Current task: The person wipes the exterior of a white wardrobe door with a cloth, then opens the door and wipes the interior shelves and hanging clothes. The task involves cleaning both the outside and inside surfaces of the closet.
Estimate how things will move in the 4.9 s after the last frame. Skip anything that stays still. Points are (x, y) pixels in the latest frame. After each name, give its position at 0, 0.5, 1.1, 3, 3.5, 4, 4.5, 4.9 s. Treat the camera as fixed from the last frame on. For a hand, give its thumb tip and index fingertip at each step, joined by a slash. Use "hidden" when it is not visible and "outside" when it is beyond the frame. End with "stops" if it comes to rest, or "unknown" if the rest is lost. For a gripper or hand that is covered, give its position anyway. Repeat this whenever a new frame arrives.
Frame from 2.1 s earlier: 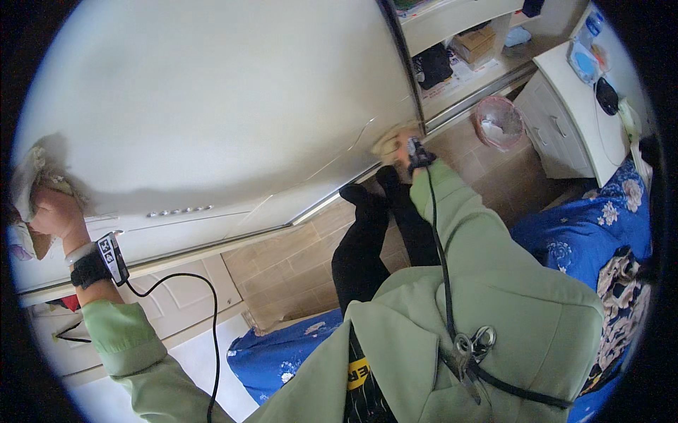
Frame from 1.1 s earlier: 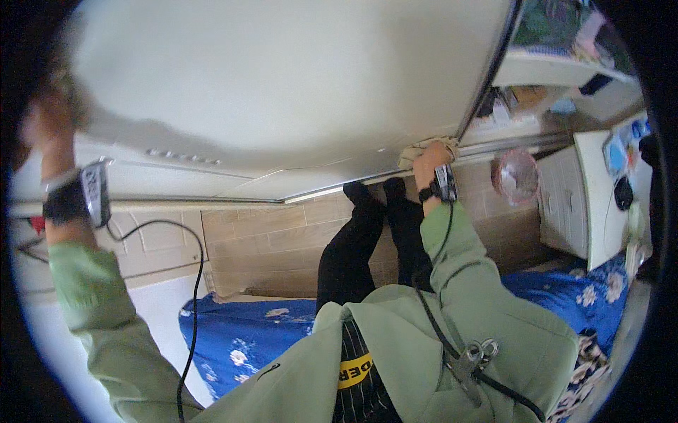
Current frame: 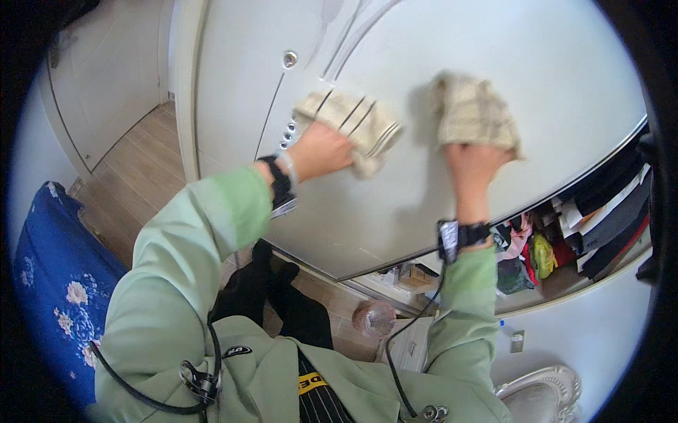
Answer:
cream cloth with dark stripes: (352, 122) (298, 143) (224, 103) (274, 98) stops
beige cleaning cloth: (475, 114) (361, 157) (542, 91) stops
left hand: (357, 151)/(364, 126) (319, 169)/(325, 144) (249, 79)/(219, 81) (298, 112)/(292, 83) (294, 112)/(290, 84) (295, 105)/(293, 76) (300, 109)/(294, 81) (297, 112)/(292, 81)
right hand: (448, 129)/(471, 109) (347, 174)/(345, 153) (527, 76)/(560, 87) stops

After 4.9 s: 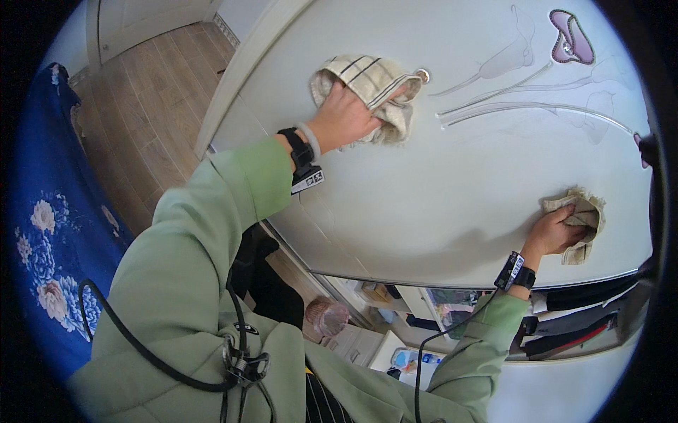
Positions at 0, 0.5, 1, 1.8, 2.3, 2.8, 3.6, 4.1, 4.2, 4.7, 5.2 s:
cream cloth with dark stripes: (367, 91) (367, 88) (378, 110) (384, 43) (510, 124) (505, 121) (503, 117) (489, 110) (490, 111) (517, 167) outside
beige cleaning cloth: (577, 221) (577, 221) (577, 220) (576, 223) (432, 206) (569, 271) (584, 254) (596, 224) (595, 258) (575, 268) (577, 268)
left hand: (382, 120)/(398, 91) (380, 115)/(396, 93) (385, 131)/(392, 100) (410, 78)/(405, 32) (508, 157)/(513, 142) (498, 140)/(527, 127) (495, 140)/(528, 125) (486, 136)/(500, 113) (486, 138)/(500, 116) (508, 194)/(525, 184) outside
right hand: (571, 202)/(590, 221) (571, 203)/(590, 223) (571, 202)/(590, 223) (570, 205)/(589, 219) (422, 219)/(430, 201) (558, 256)/(562, 266) (584, 232)/(573, 239) (593, 216)/(595, 220) (595, 244)/(591, 253) (580, 251)/(576, 269) (580, 251)/(578, 267)

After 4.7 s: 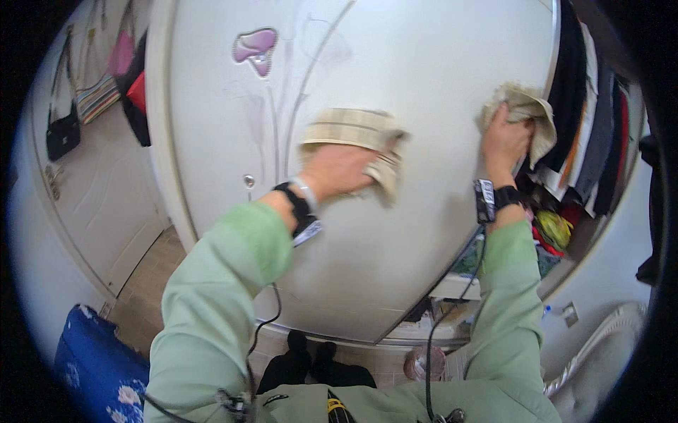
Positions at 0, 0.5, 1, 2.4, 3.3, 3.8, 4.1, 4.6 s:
cream cloth with dark stripes: (355, 146) (214, 107) (318, 118) (332, 228) (279, 216) (275, 224) stops
beige cleaning cloth: (521, 118) (522, 116) (512, 119) (391, 245) (443, 243) (435, 257) (446, 253) (449, 256)
left hand: (372, 169)/(378, 144) (214, 94)/(190, 96) (337, 138)/(328, 99) (337, 252)/(329, 242) (282, 210)/(245, 197) (278, 221)/(246, 204) (276, 223)/(249, 206) (277, 226)/(254, 208)
right hand: (501, 103)/(526, 116) (502, 104)/(525, 112) (488, 108)/(516, 116) (380, 249)/(387, 234) (416, 251)/(426, 250) (417, 265)/(430, 252) (425, 262)/(437, 250) (421, 265)/(431, 255)

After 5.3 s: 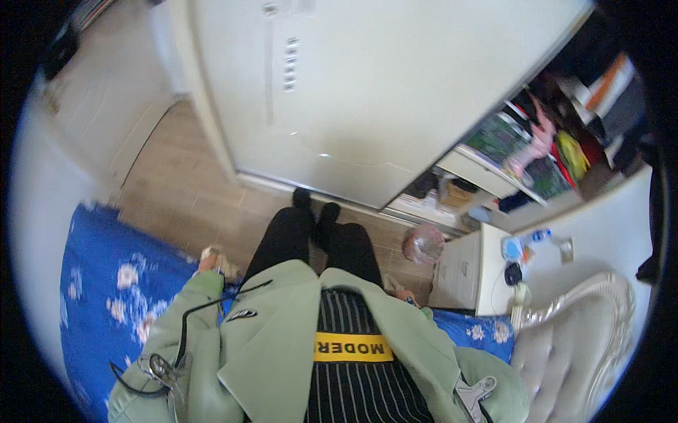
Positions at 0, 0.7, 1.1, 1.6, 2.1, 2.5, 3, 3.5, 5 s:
cream cloth with dark stripes: (216, 259) (231, 253) (223, 258) (232, 237) (226, 239) (228, 234) (222, 240) hidden outside
beige cleaning cloth: (392, 286) (387, 275) (457, 137) (455, 117) (477, 58) (413, 133) (463, 108) (528, 63) (539, 66)
left hand: (223, 255)/(222, 252) (234, 253)/(232, 247) (232, 255)/(230, 251) (233, 245)/(231, 241) (231, 250)/(229, 245) (232, 250)/(230, 244) (244, 240)/(240, 236) (255, 230)/(248, 227) outside
right hand: (388, 287)/(388, 286) (382, 271)/(381, 266) (474, 129)/(474, 128) (432, 113)/(454, 107) (451, 57)/(471, 46) (395, 134)/(390, 120) (457, 111)/(466, 99) (520, 54)/(543, 69) (533, 59)/(553, 71)

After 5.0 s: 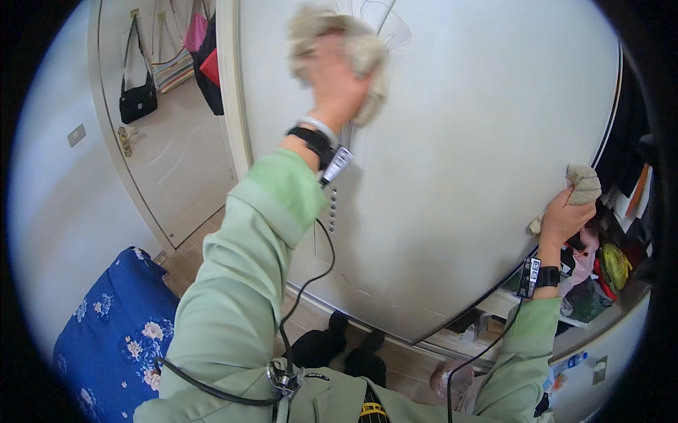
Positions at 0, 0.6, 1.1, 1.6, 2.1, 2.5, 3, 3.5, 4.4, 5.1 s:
cream cloth with dark stripes: (339, 58) (415, 72) (272, 135) (314, 227) (266, 315) (177, 319) (231, 195) (222, 53) (256, 84) (259, 97)
beige cleaning cloth: (576, 190) (579, 190) (579, 191) (586, 203) (520, 264) (376, 195) (317, 106) (318, 130) outside (402, 5)
white sliding wardrobe door with purple flowers: (450, 85) (450, 85) (438, 70) (442, 64) (489, 86) (479, 65) outside (452, 11) outside outside
left hand: (373, 71)/(340, 42) (412, 104)/(422, 62) (276, 120)/(257, 137) (313, 218)/(311, 216) (249, 292)/(263, 294) (165, 300)/(176, 300) (219, 182)/(235, 181) (238, 60)/(236, 45) (268, 98)/(272, 74) (273, 108)/(273, 87)
right hand: (570, 185)/(590, 192) (571, 186)/(590, 193) (572, 186)/(591, 194) (580, 197)/(595, 200) (530, 252)/(542, 251) (376, 193)/(399, 182) (306, 116)/(309, 93) (309, 140)/(308, 130) outside outside

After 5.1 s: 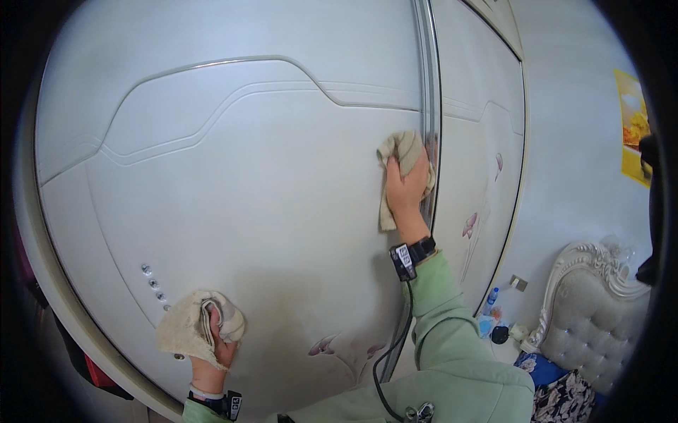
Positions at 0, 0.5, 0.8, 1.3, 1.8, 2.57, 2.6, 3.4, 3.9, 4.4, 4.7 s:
cream cloth with dark stripes: (200, 326) (201, 327) (203, 326) (204, 319) (163, 91) (79, 99) (67, 115) (83, 153) (91, 142) (76, 154) (72, 160)
beige cleaning cloth: (404, 169) (401, 103) (249, 202) (306, 78) (369, 60) (364, 61) (364, 61) (237, 16) (361, 16) (336, 5) (391, 4)
left hand: (234, 332)/(212, 305) (235, 334)/(212, 308) (238, 335)/(215, 308) (249, 318)/(226, 289) (211, 93)/(192, 56) (123, 71)/(89, 64) (105, 83)/(68, 86) (118, 144)/(83, 120) (129, 143)/(95, 119) (112, 147)/(79, 125) (103, 151)/(72, 131)
right hand: (394, 159)/(413, 140) (380, 89)/(399, 75) (241, 225)/(225, 182) (270, 83)/(290, 47) (351, 43)/(371, 31) (357, 53)/(373, 35) (357, 53)/(374, 35) (198, 18)/outside (346, 7)/(363, 1) (321, 12)/outside outside

